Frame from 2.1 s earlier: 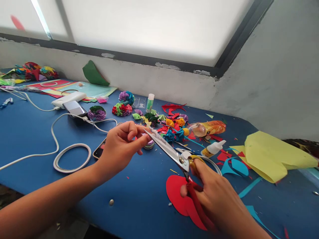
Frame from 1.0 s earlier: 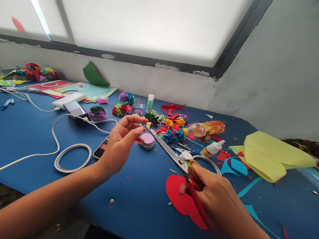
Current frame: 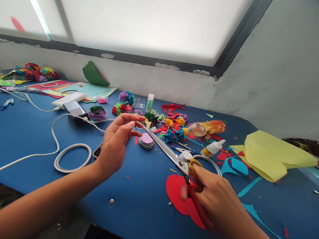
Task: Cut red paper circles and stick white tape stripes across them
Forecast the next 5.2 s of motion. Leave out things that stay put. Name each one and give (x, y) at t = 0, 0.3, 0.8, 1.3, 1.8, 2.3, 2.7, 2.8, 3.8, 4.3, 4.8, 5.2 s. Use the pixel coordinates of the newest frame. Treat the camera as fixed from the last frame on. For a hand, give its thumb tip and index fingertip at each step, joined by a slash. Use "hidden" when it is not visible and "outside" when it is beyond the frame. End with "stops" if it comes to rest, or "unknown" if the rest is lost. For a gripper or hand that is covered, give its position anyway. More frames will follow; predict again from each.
large scissors with red and yellow handles: (183, 166) (188, 164) (194, 154) (198, 149) (201, 146) (201, 145) (199, 145) (199, 147) (189, 153) (176, 156) (169, 153) (168, 153)
red paper circle: hidden hidden hidden hidden hidden hidden (197, 171) (193, 169) (169, 157) (165, 160) hidden hidden
red paper circle: (198, 210) (198, 210) (198, 210) (198, 210) (204, 210) (183, 191) (185, 192) (185, 192) (182, 194) stops
left hand: (135, 121)/(139, 121) (135, 120)/(140, 120) (163, 176)/(168, 172) (157, 158)/(167, 160) (206, 233)/(212, 202) (179, 184)/(191, 178) (174, 187)/(183, 168) (175, 192)/(183, 170) (165, 160)/(165, 156) (161, 162)/(162, 154) (162, 161)/(160, 160) (159, 158)/(166, 159)
right hand: (185, 180)/(192, 185) (187, 182)/(193, 185) (188, 166)/(190, 170) (189, 153)/(193, 161) (192, 151)/(195, 158) (193, 150)/(194, 156) (191, 151)/(193, 159) (191, 152)/(193, 159) (181, 160)/(186, 162) (175, 167)/(175, 167) (176, 169)/(179, 165) (174, 169)/(176, 164)

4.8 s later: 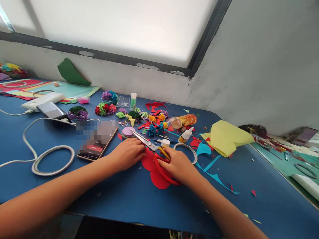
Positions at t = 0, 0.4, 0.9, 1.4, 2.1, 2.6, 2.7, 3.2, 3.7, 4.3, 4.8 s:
large scissors with red and yellow handles: (151, 146) (150, 146) (149, 144) (142, 159) (257, 181) (249, 186) stops
red paper circle: hidden hidden hidden hidden (136, 182) (136, 182) (136, 182) (136, 182) (146, 165) (144, 176) (146, 169)
red paper circle: hidden hidden (140, 153) (140, 147) (128, 161) (130, 173) (131, 172) (130, 168) (125, 165) (120, 170) (122, 173)
red paper circle: hidden hidden hidden hidden (112, 169) (116, 180) hidden hidden hidden hidden hidden
left hand: (144, 154)/(144, 154) (142, 152)/(148, 152) (141, 154)/(143, 147) (137, 153)/(137, 149) (133, 152)/(129, 149) (128, 177)/(136, 159) (129, 179)/(139, 158) (126, 159)/(127, 141) (124, 176)/(128, 157) (116, 181)/(124, 169) (120, 185)/(126, 163)
right hand: (157, 159)/(159, 155) (155, 159)/(157, 155) (153, 157)/(154, 151) (153, 169)/(156, 151) (266, 198)/(271, 194) (229, 190)/(221, 175) (182, 194)/(176, 173) (153, 170)/(147, 156) (142, 170)/(138, 156) (146, 175)/(137, 176) (151, 169)/(145, 154)

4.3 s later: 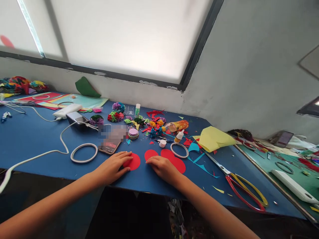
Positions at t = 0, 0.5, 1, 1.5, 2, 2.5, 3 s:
red paper circle: (152, 157) (152, 157) (154, 165) stops
red paper circle: hidden (161, 167) (163, 171) (166, 176) stops
red paper circle: (167, 155) (168, 153) (170, 163) stops
red paper circle: (177, 165) (179, 163) (182, 172) stops
left hand: (130, 168)/(135, 161) (133, 170)/(136, 156) (134, 170)/(140, 163) (135, 172)/(141, 164) stops
right hand: (151, 164)/(145, 165) (155, 160)/(150, 150) (160, 177)/(154, 171) (162, 178)/(155, 173) stops

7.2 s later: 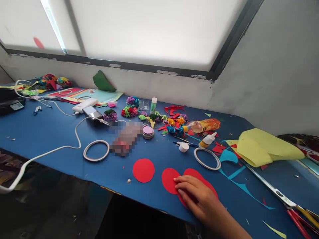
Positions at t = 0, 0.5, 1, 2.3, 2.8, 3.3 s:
right hand: (182, 189)/(176, 191) (182, 189)/(175, 189) (181, 189)/(175, 189) (174, 187)/(167, 174) (174, 187)/(167, 174) (179, 184)/(169, 174)

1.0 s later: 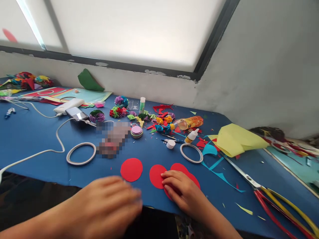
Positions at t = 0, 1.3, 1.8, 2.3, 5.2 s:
left hand: (127, 206)/(136, 190) (130, 157)/(136, 142) unknown
right hand: (168, 185)/(162, 185) (162, 183)/(155, 172) (161, 183)/(155, 172) (166, 181)/(157, 171) (182, 183)/(177, 171)

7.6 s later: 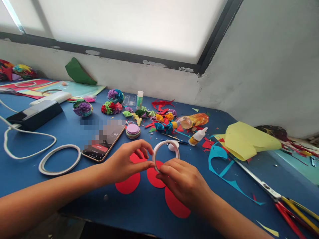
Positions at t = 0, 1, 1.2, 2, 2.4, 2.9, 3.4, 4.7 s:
thin white tape roll: (166, 156) (167, 160) (171, 164) (176, 172) (169, 169) (173, 168) hidden hidden
strip of white tape: hidden hidden (159, 156) hidden hidden (161, 168) (160, 167) (159, 171)
left hand: (154, 164)/(152, 155) (153, 154)/(148, 154) (153, 153)/(147, 151) (157, 174)/(160, 164) (156, 171)/(161, 169) (152, 170)/(157, 169) (152, 163)/(155, 165) (151, 169)/(152, 173)
right hand: (159, 173)/(158, 174) (169, 166)/(166, 161) (176, 162)/(167, 160) (178, 164)/(167, 168) (175, 166)/(165, 165) (178, 166)/(166, 169) (178, 167)/(171, 173) (172, 172)/(170, 181)

